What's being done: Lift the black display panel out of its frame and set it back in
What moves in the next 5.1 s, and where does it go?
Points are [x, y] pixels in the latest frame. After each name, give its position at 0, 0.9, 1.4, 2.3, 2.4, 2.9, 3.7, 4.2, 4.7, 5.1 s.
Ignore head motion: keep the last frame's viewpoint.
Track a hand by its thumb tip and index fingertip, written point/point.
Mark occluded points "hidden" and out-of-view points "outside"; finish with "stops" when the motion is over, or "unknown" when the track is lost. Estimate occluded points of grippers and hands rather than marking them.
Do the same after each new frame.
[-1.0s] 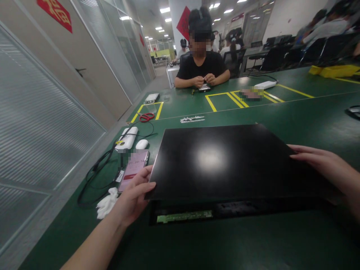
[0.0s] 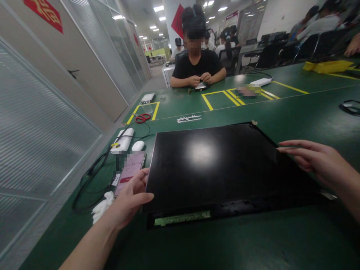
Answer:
black display panel: [216, 164] [219, 165] [219, 163] [222, 164] stops
left hand: [156, 195]/[157, 169] [162, 189]/[162, 166] [161, 181]/[160, 164] [166, 186]/[164, 170] stops

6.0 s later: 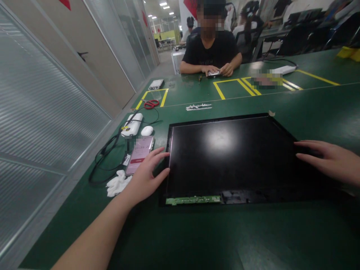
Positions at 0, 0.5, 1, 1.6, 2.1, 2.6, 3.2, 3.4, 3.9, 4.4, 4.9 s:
left hand: [168, 169]/[171, 155] [176, 192]/[186, 175] [177, 190]/[187, 176] [175, 190]/[187, 177] [175, 190]/[187, 178] [176, 187]/[186, 176] [169, 168]/[170, 153] [168, 168]/[171, 157] [167, 167]/[171, 159] stops

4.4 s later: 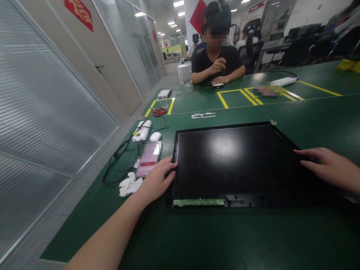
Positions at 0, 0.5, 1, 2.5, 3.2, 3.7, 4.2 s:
left hand: [174, 171]/[178, 166] [173, 171]/[179, 166] [173, 171]/[179, 166] [174, 164]/[167, 153] [181, 166]/[181, 159] [184, 172]/[181, 158] [183, 172]/[179, 155]

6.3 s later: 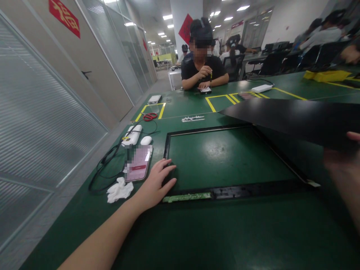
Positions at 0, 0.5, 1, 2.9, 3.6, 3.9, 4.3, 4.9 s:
black display panel: [301, 120] [308, 123] [306, 127] [262, 127] [221, 150] [216, 157] [216, 156] [215, 153]
left hand: [174, 179]/[178, 168] [174, 180]/[178, 169] [174, 180]/[178, 170] [164, 163]/[166, 154] [156, 168]/[162, 148] [161, 170]/[163, 151] [160, 167]/[163, 150] [161, 170]/[161, 147]
right hand: [351, 133]/[352, 128] [345, 139]/[342, 139] [321, 144]/[328, 141] [354, 133]/[322, 123] [299, 148]/[281, 137] [304, 143]/[294, 136] [290, 149]/[283, 143] [282, 152]/[275, 149]

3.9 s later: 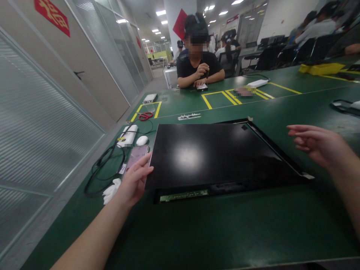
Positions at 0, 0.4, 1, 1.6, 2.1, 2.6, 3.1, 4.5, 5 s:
left hand: [156, 169]/[158, 151] [155, 166]/[158, 150] [155, 170]/[156, 147] [164, 169]/[163, 152] [166, 170]/[164, 156] [168, 172]/[164, 158] [169, 174]/[166, 158] [169, 172]/[167, 158] [168, 177]/[166, 165]
right hand: [297, 137]/[288, 130] [284, 143]/[277, 138] [276, 147]/[270, 144] [274, 148]/[270, 145] [273, 150]/[269, 145] [277, 151]/[270, 145] stops

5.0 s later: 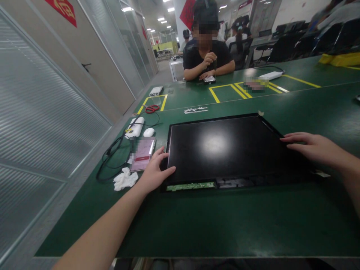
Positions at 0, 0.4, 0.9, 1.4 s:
left hand: [175, 168]/[172, 157] [175, 168]/[173, 157] [178, 174]/[175, 157] [174, 183]/[179, 164]

